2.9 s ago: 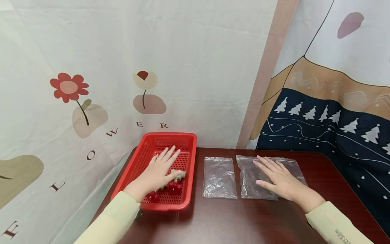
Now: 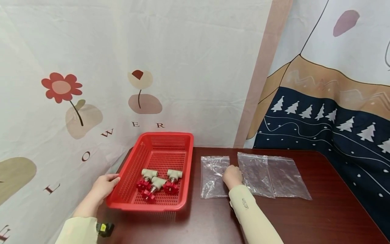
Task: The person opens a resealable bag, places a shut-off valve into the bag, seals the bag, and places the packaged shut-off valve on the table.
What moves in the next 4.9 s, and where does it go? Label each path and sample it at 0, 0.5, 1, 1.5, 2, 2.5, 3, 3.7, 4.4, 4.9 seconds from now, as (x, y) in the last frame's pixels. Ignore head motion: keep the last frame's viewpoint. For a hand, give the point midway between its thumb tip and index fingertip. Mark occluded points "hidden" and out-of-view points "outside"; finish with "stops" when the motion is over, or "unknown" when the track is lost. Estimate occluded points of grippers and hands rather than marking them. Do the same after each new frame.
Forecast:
clear resealable plastic bag: (215, 177) (214, 178) (214, 178) (219, 177) (224, 177) (226, 173) (226, 170) (224, 172) (221, 178) (218, 180)
left hand: (112, 178) (113, 178) (113, 178) (112, 178) (112, 178) (113, 177) (148, 162) (196, 165) (200, 173) (200, 170)
right hand: (224, 173) (220, 175) (218, 172) (224, 171) (230, 171) (234, 170) (236, 168) (234, 172) (231, 178) (240, 169)

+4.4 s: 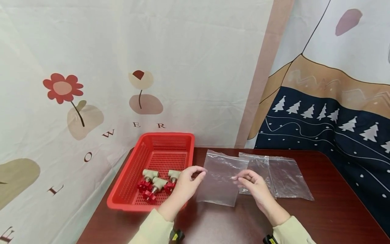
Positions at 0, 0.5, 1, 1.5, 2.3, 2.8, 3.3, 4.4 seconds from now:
clear resealable plastic bag: (222, 178) (219, 181) (218, 185) (219, 189) (220, 189) (218, 187) (219, 187) (216, 182)
left hand: (201, 173) (201, 171) (206, 175) (206, 176) (217, 181) (213, 181) (210, 188) (207, 180)
right hand: (232, 178) (241, 169) (230, 168) (232, 174) (220, 183) (214, 185) (221, 184) (221, 188)

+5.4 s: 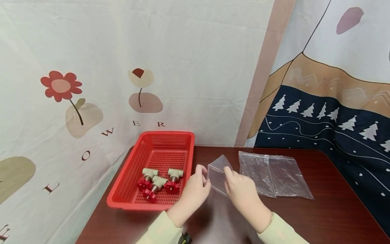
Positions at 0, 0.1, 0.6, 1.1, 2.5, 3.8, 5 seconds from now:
left hand: (203, 178) (203, 177) (203, 171) (201, 170) (164, 163) (168, 174) (168, 173)
right hand: (224, 176) (225, 176) (218, 176) (225, 193) (229, 182) stops

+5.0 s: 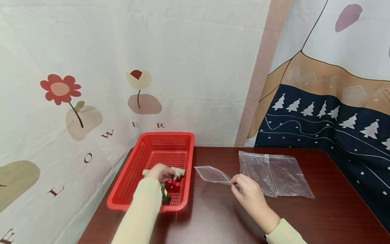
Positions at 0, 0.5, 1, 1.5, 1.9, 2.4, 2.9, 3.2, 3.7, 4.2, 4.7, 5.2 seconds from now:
clear resealable plastic bag: (214, 175) (214, 175) (214, 176) (214, 175) (215, 174) (216, 175) (223, 170) (225, 169) (222, 170) stops
beige shut-off valve with red handle: (175, 178) (176, 179) (176, 178) (177, 176) (177, 169) (171, 152) (172, 154) (173, 155) (181, 159) (186, 161) (188, 159) (195, 161)
left hand: (168, 174) (168, 173) (170, 173) (171, 172) (171, 166) (163, 149) (164, 151) (165, 152) (174, 154) (178, 157) (179, 156) (187, 158)
right hand: (227, 184) (227, 184) (227, 184) (228, 185) (229, 184) (229, 183) (234, 179) (235, 177) (233, 178) (232, 178) stops

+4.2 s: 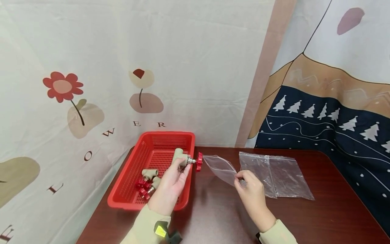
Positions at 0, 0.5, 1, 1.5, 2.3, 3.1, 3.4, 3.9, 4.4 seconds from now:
beige shut-off valve with red handle: (187, 160) (189, 158) (197, 160) (199, 160) (202, 169) (205, 168) (204, 169) (208, 172) (209, 172)
left hand: (179, 156) (181, 155) (188, 157) (190, 158) (193, 165) (194, 165) (193, 166) (196, 169) (197, 169)
right hand: (232, 178) (231, 178) (230, 178) (227, 178) (223, 178) (225, 178) (225, 179) (222, 180) (220, 177)

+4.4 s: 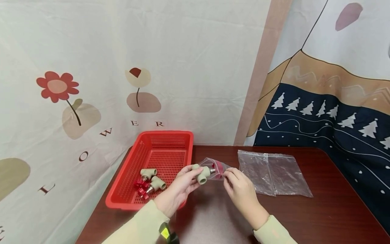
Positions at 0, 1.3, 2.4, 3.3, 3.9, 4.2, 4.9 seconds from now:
clear resealable plastic bag: (217, 170) (230, 171) (228, 180) (223, 181) (223, 183) stops
beige shut-off valve with red handle: (208, 171) (211, 173) (220, 178) (222, 188) (220, 191) (220, 189) (225, 192)
left hand: (195, 168) (198, 169) (208, 179) (198, 174) (197, 174) (197, 177) (216, 173)
right hand: (219, 176) (211, 177) (218, 168) (228, 163) (228, 166) (227, 167) (221, 170)

